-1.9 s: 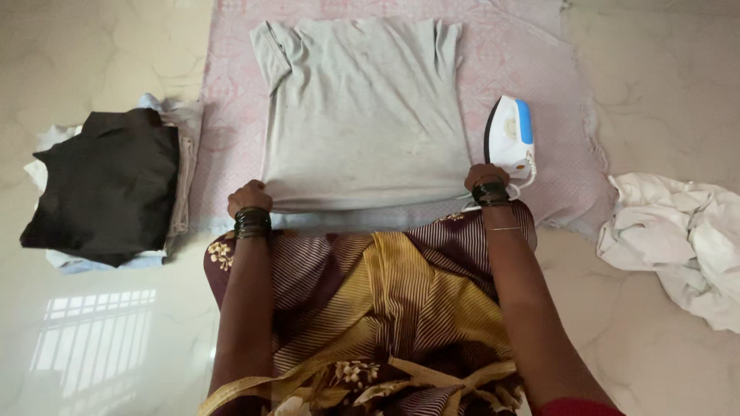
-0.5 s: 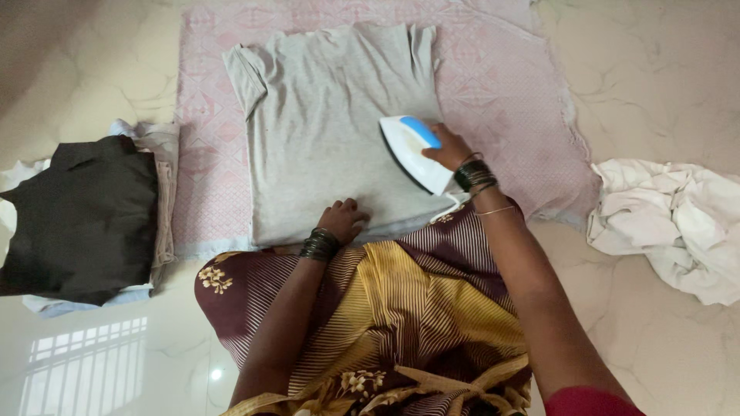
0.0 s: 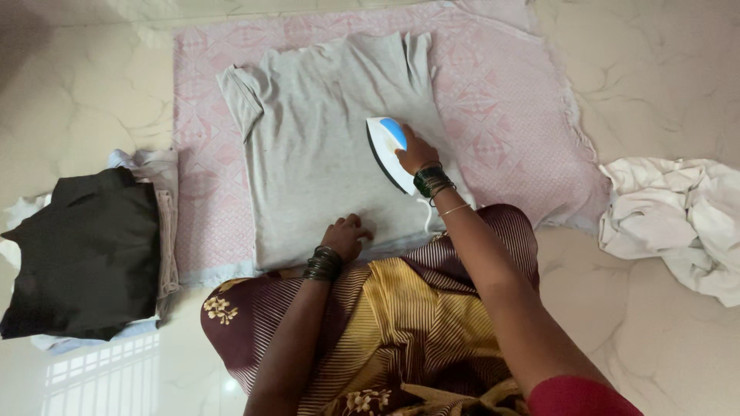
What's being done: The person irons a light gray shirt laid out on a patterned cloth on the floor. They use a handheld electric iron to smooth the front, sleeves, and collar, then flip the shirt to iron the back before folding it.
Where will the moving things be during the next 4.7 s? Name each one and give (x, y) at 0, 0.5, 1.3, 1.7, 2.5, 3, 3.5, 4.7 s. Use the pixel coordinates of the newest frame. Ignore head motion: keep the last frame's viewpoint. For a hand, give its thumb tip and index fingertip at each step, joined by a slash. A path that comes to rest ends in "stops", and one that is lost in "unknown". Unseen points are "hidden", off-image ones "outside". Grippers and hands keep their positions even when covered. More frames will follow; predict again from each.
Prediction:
white and blue electric iron: (395, 153) (426, 120) (421, 158) (396, 142) (346, 148) (332, 158) (310, 187) (274, 210)
left hand: (358, 245)/(370, 238) (354, 243)/(370, 239) (354, 240)/(367, 237) (353, 241)/(367, 238) (274, 231)/(261, 217) (270, 224)/(262, 211) (262, 221)/(262, 219) (260, 218)/(251, 215)
right hand: (397, 152)/(406, 124) (429, 116)/(446, 92) (422, 153)/(437, 137) (399, 140)/(401, 105) (351, 145)/(343, 113) (340, 155)/(326, 125) (320, 186)/(295, 160) (281, 208)/(262, 177)

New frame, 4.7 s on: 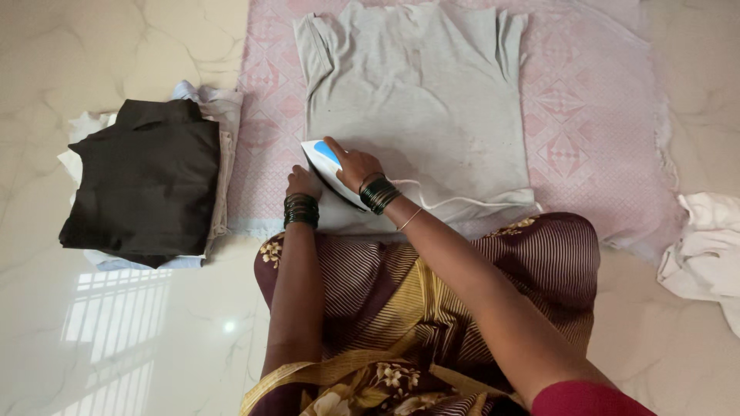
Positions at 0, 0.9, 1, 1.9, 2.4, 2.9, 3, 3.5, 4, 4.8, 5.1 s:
light gray polo shirt: (413, 120) (413, 120) (413, 120) (406, 123) (416, 149) (413, 154) (413, 154) (417, 161) (412, 152) stops
white and blue electric iron: (336, 171) (497, 134) (524, 137) (581, 148) (581, 148) (581, 148) (573, 150) (578, 157) (582, 155) (482, 134) (473, 95)
left hand: (313, 175)/(304, 170) (308, 187)/(310, 176) (308, 186)/(309, 175) (296, 164)/(307, 150) (297, 199)/(296, 198) (332, 174)/(330, 156) (334, 167)/(329, 147) (317, 139)/(311, 125) (302, 137)/(298, 122) (373, 226)/(354, 169) (377, 228)/(359, 167)
right hand: (340, 170)/(328, 135) (503, 129)/(517, 95) (528, 132)/(549, 100) (520, 158)/(515, 137) (528, 195)/(532, 198) (548, 165)/(564, 149) (569, 161)/(598, 143) (578, 165)/(612, 132) (584, 161)/(624, 131) (492, 137)/(494, 100) (478, 96)/(485, 57)

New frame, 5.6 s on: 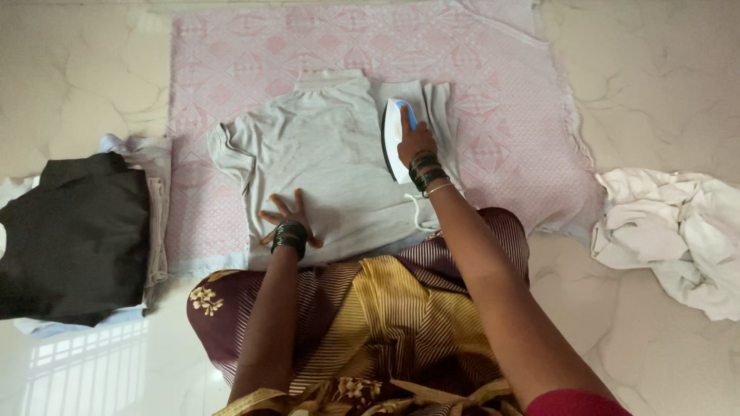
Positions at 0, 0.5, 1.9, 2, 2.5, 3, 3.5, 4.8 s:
white and blue electric iron: (401, 139) (383, 173) (381, 164) (370, 154) (323, 148) (311, 145) (291, 146) (340, 185)
left hand: (324, 247)/(298, 190) (325, 242)/(296, 190) (280, 231)/(261, 204) (274, 229)/(253, 209) (278, 214)/(263, 199) (275, 211)/(262, 192) (281, 198)/(256, 187) (253, 211)/(224, 185)
right hand: (406, 143)/(407, 106) (401, 175)/(378, 145) (397, 162)/(375, 128) (385, 156)/(369, 119) (327, 146)/(314, 114) (319, 144)/(301, 110) (295, 143)/(283, 109) (352, 185)/(338, 152)

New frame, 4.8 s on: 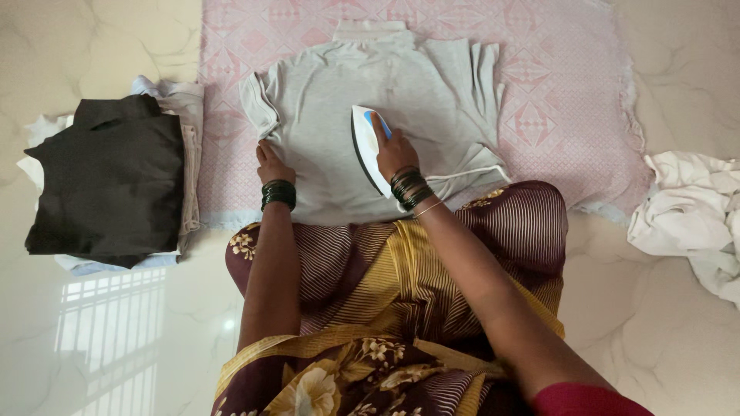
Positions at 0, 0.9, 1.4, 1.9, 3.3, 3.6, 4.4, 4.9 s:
white and blue electric iron: (375, 148) (411, 147) (418, 103) (440, 120) (456, 110) (463, 138) (559, 120) (559, 120)
left hand: (284, 169)/(257, 140) (280, 168)/(253, 140) (281, 164)/(258, 133) (280, 162)/(268, 135) (284, 173)/(276, 142) (283, 172)/(273, 143) (295, 158)/(264, 144) (276, 156)/(263, 136)
right hand: (387, 148)/(377, 112) (421, 149)/(417, 108) (428, 102)/(417, 63) (451, 122)/(441, 84) (463, 106)/(469, 70) (473, 139)/(479, 100) (523, 105)/(547, 77) (488, 125)/(495, 100)

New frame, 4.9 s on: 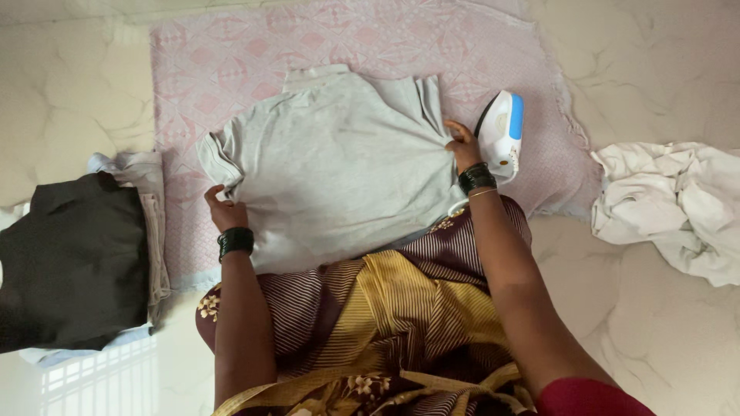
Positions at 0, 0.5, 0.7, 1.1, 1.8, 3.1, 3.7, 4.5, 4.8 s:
white and blue electric iron: (499, 135) (499, 135) (499, 135) (499, 135) (498, 109) (401, 155) (398, 165) (348, 168) (319, 184)
left hand: (239, 207)/(223, 189) (243, 199)/(240, 194) (285, 193)/(284, 180) (256, 202)/(243, 183) (366, 228)/(365, 210) (346, 237)/(344, 217) (343, 235)/(344, 228) (330, 233)/(341, 224) (303, 224)/(312, 213)
right hand: (442, 147)/(445, 123) (439, 150)/(442, 145) (408, 161)/(410, 141) (431, 143)/(443, 122) (500, 119)/(516, 102) (399, 158)/(422, 130) (404, 170)/(417, 136) (357, 170)/(352, 132) (330, 183)/(310, 149)

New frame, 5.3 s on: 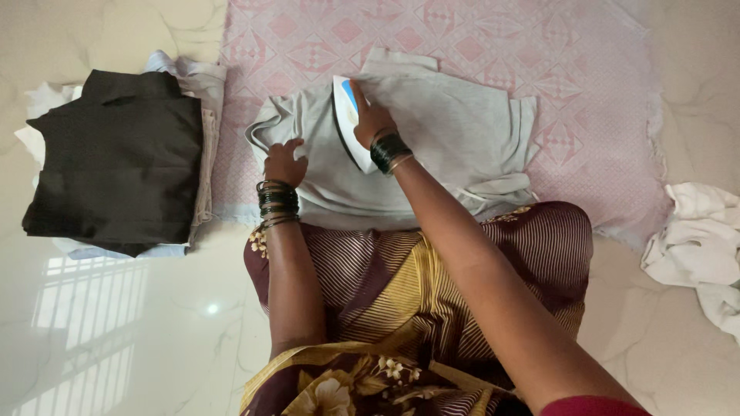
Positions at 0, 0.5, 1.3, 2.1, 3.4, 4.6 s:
white and blue electric iron: (353, 122) (352, 166) (339, 115) (380, 170) (462, 151) (589, 146)
left hand: (302, 157)/(297, 138) (304, 110)/(296, 87) (300, 119)/(307, 109) (314, 130)/(315, 107) (349, 137)/(329, 118) (337, 135)/(314, 119)
right hand: (363, 124)/(354, 80) (363, 170)/(349, 128) (342, 118)/(341, 73) (394, 169)/(378, 131) (473, 156)/(484, 114) (601, 146)/(640, 110)

